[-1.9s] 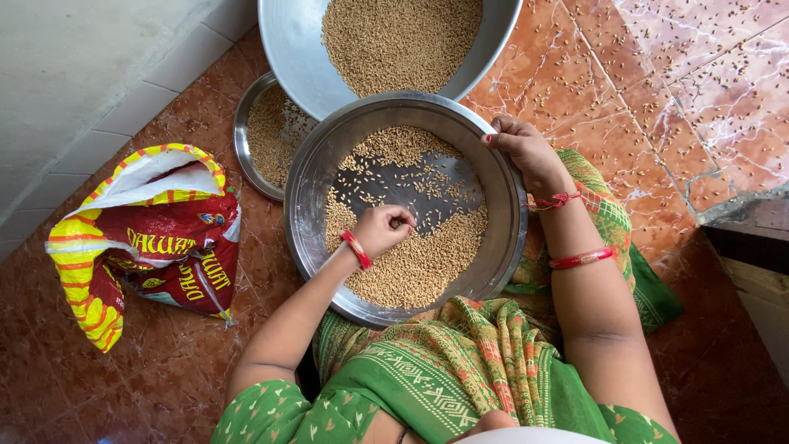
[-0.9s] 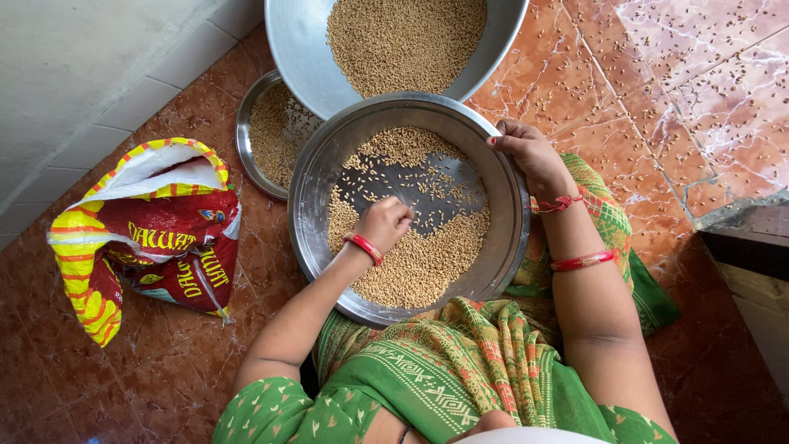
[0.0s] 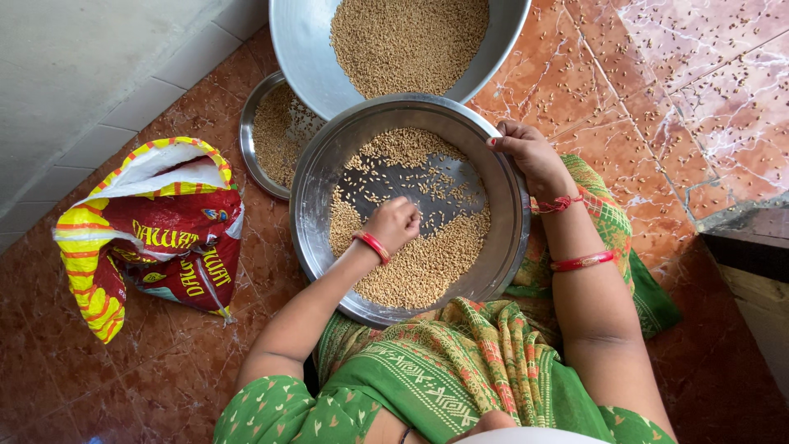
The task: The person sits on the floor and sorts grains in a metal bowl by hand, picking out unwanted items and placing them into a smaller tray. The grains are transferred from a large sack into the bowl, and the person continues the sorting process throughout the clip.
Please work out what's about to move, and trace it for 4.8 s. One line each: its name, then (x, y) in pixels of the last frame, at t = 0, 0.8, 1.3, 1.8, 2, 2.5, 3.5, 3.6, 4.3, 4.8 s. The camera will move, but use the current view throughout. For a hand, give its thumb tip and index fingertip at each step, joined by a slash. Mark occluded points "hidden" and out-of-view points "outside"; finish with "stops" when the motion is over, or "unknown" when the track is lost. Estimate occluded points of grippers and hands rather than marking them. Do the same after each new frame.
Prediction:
left hand: (417, 218)/(414, 218) (423, 224)/(421, 224) (443, 220)/(443, 217) (438, 213)/(437, 214) (450, 212)/(451, 208) (431, 213)/(429, 216) (417, 269)/(428, 268) (395, 245)/(403, 245) (396, 224)/(409, 224) (442, 198)/(447, 194)

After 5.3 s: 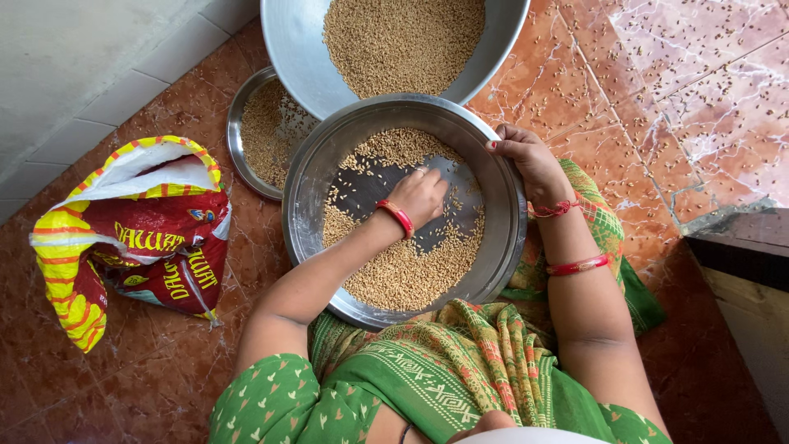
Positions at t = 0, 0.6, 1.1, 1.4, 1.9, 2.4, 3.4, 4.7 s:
left hand: (439, 200)/(437, 192) (441, 199)/(440, 198) (438, 144)/(443, 124) (446, 193)/(445, 190) (446, 205)/(443, 201) (449, 211)/(448, 206) (424, 158)/(414, 129) (367, 193)/(358, 181)
right hand: (490, 144)/(500, 144) (489, 145)/(499, 147) (491, 144)/(498, 146) (489, 145)/(497, 147) (490, 143)/(500, 145) (494, 143)/(500, 142) (498, 138)/(504, 139) (509, 147)/(511, 146)

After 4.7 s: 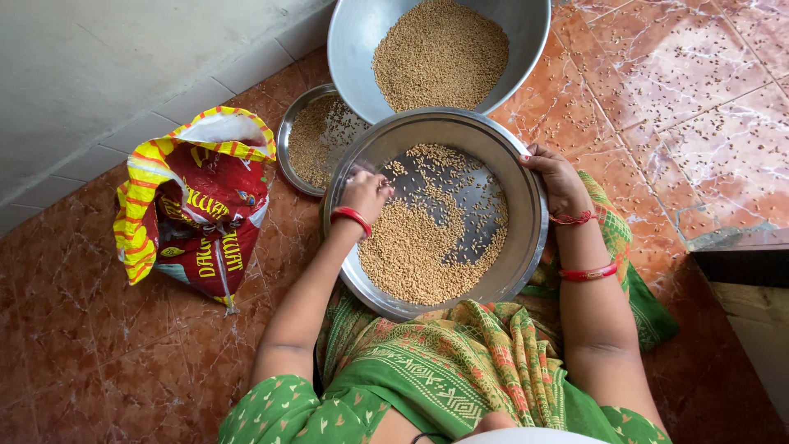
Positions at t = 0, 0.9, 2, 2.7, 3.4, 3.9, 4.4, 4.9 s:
left hand: (392, 188)/(384, 178) (443, 166)/(436, 141) (418, 147)/(420, 145) (415, 143)/(416, 140) (379, 118)/(378, 122) (409, 149)/(412, 145) (415, 143)/(413, 144) (393, 167)/(388, 154)
right hand: (524, 157)/(526, 156) (525, 158)/(524, 150) (520, 149)/(519, 138) stops

